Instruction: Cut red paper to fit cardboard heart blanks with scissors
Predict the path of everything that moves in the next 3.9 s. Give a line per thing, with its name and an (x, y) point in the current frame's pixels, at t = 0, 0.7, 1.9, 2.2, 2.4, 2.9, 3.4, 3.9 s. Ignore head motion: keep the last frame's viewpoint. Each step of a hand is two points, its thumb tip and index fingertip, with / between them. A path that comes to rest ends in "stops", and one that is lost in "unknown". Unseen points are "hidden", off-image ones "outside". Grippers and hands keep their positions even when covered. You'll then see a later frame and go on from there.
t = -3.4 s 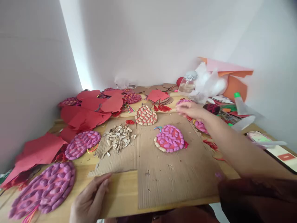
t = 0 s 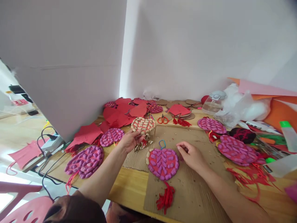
purple woven heart ornament with red tassel: (163, 164) (163, 164) (170, 141) (172, 122) stops
beige woven heart ornament with red tassel: (143, 125) (136, 157) (157, 131) (159, 117) stops
orange-handled scissors: (163, 120) (166, 123) (187, 133) (190, 113) (194, 110) (191, 111) (189, 111) (211, 105)
cardboard heart blank backed with red paper: (179, 110) (179, 110) (179, 110) (179, 110) (179, 110) (179, 110) (177, 110) (197, 110)
left hand: (141, 131)/(139, 129) (132, 167)/(128, 165) (152, 137)/(150, 140) (159, 120)/(156, 120) (158, 125)/(155, 122) (163, 127)/(161, 123) (164, 128)/(162, 125) (166, 125)/(166, 129)
right hand: (178, 145)/(176, 146) (165, 124)/(167, 121) (178, 132)/(180, 135) (187, 109)/(188, 109) (190, 110)/(192, 110) (188, 112)/(191, 112) (187, 109)/(189, 110) (201, 99)/(201, 104)

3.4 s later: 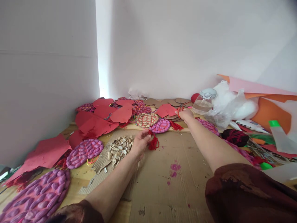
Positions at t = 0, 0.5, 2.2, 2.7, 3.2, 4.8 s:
orange-handled scissors: (180, 112) (206, 107) (216, 165) (223, 172) (234, 181) (206, 170)
cardboard heart blank backed with red paper: (167, 111) (190, 115) (188, 176) (192, 182) (198, 190) (177, 148)
left hand: (152, 136)/(150, 131) (153, 135)/(154, 138) unknown
right hand: (178, 110)/(180, 110) (193, 100)/(194, 105) (199, 148)/(191, 143) unknown

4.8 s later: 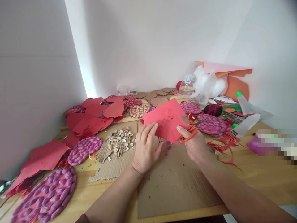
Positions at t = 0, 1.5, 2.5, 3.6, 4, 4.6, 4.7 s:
orange-handled scissors: (190, 132) (194, 128) (171, 149) (181, 133) (171, 135) (176, 140) (176, 140)
cardboard heart blank backed with red paper: (167, 121) (159, 129) (148, 118) (153, 130) (144, 123) (153, 128) (153, 128)
left hand: (160, 141)/(158, 125) (155, 135)/(149, 128) (146, 130)/(143, 129) (148, 128)/(145, 125) (140, 125)/(137, 122) (148, 129)/(145, 124) (148, 129)/(145, 124)
right hand: (176, 127)/(179, 128) (180, 124)/(182, 127) (160, 147)/(162, 148) (171, 133)/(170, 134) (171, 137)/(171, 139) (169, 138)/(176, 145) (169, 137)/(176, 145)

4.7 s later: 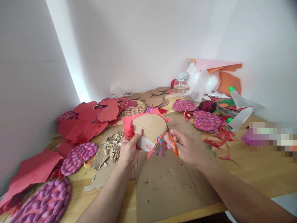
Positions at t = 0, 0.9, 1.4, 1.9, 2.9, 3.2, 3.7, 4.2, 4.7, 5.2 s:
orange-handled scissors: (172, 140) (171, 140) (171, 142) (171, 142) (170, 143) (171, 144) (171, 144) (172, 144) (174, 146) (175, 146)
cardboard heart blank backed with red paper: (148, 129) (147, 130) (146, 131) (145, 130) (145, 132) (146, 133) (146, 133) (146, 135) (147, 137) (148, 138)
left hand: (143, 131)/(140, 126) (141, 130)/(138, 125) (140, 131)/(137, 125) (139, 131)/(136, 125) (139, 132)/(137, 128) (140, 133)/(138, 129) (139, 133)/(137, 129) (139, 135)/(138, 130) (141, 138)/(140, 133) (142, 139)/(140, 135)
right hand: (164, 138)/(172, 145) (164, 137)/(174, 145) (163, 142)/(175, 147) (162, 142)/(174, 147) (163, 142)/(172, 148) (164, 142)/(174, 148) (164, 144)/(174, 148) (166, 145)/(175, 148) (165, 147)/(175, 150) (167, 148)/(179, 150)

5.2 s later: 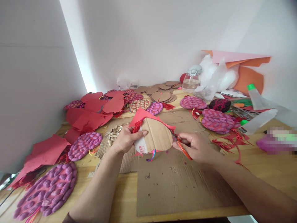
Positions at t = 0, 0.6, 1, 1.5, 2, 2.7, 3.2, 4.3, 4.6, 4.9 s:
orange-handled scissors: (181, 144) (180, 146) (181, 148) (181, 149) (181, 151) (181, 150) (182, 150) (182, 148) (182, 146) (182, 145)
cardboard heart blank backed with red paper: (153, 133) (154, 136) (155, 139) (156, 141) (157, 145) (158, 147) (160, 149) (163, 149) (163, 144) (163, 142)
left hand: (147, 134)/(145, 130) (148, 137)/(147, 131) (150, 140)/(147, 135) (151, 142)/(150, 137) (153, 145)/(151, 140) (156, 146)/(148, 144) (157, 148)/(145, 146) (160, 148)/(158, 140) (159, 145)/(152, 123) (155, 141)/(147, 120)
right hand: (172, 145)/(185, 149) (172, 150)/(185, 149) (173, 151)/(184, 151) (173, 151)/(186, 152) (173, 155)/(186, 153) (174, 155)/(186, 154) (174, 155)/(190, 152) (176, 153)/(192, 151) (176, 152)/(187, 151) (176, 150)/(187, 150)

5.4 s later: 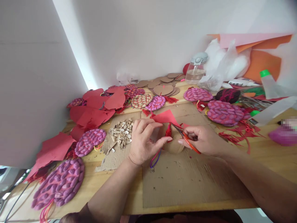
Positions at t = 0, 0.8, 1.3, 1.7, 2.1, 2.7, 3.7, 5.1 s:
orange-handled scissors: (186, 138) (185, 138) (185, 138) (184, 138) (183, 142) (180, 143) (182, 139) (184, 138)
cardboard heart blank backed with red paper: (167, 134) (168, 134) (168, 134) (168, 134) (166, 134) (164, 130) (158, 127) (162, 132)
left hand: (170, 139)/(163, 126) (163, 132)/(162, 134) (163, 129)/(161, 128) (163, 129)/(161, 129) (163, 127)/(157, 128) (165, 129)/(151, 122) (158, 125)/(153, 119) (164, 130)/(156, 121)
right hand: (178, 143)/(190, 144) (177, 142)/(187, 143) (176, 144)/(186, 144) (176, 146)/(186, 144) (175, 146)/(184, 146) (181, 146)/(187, 150) (172, 142)/(180, 145) (176, 135)/(177, 139)

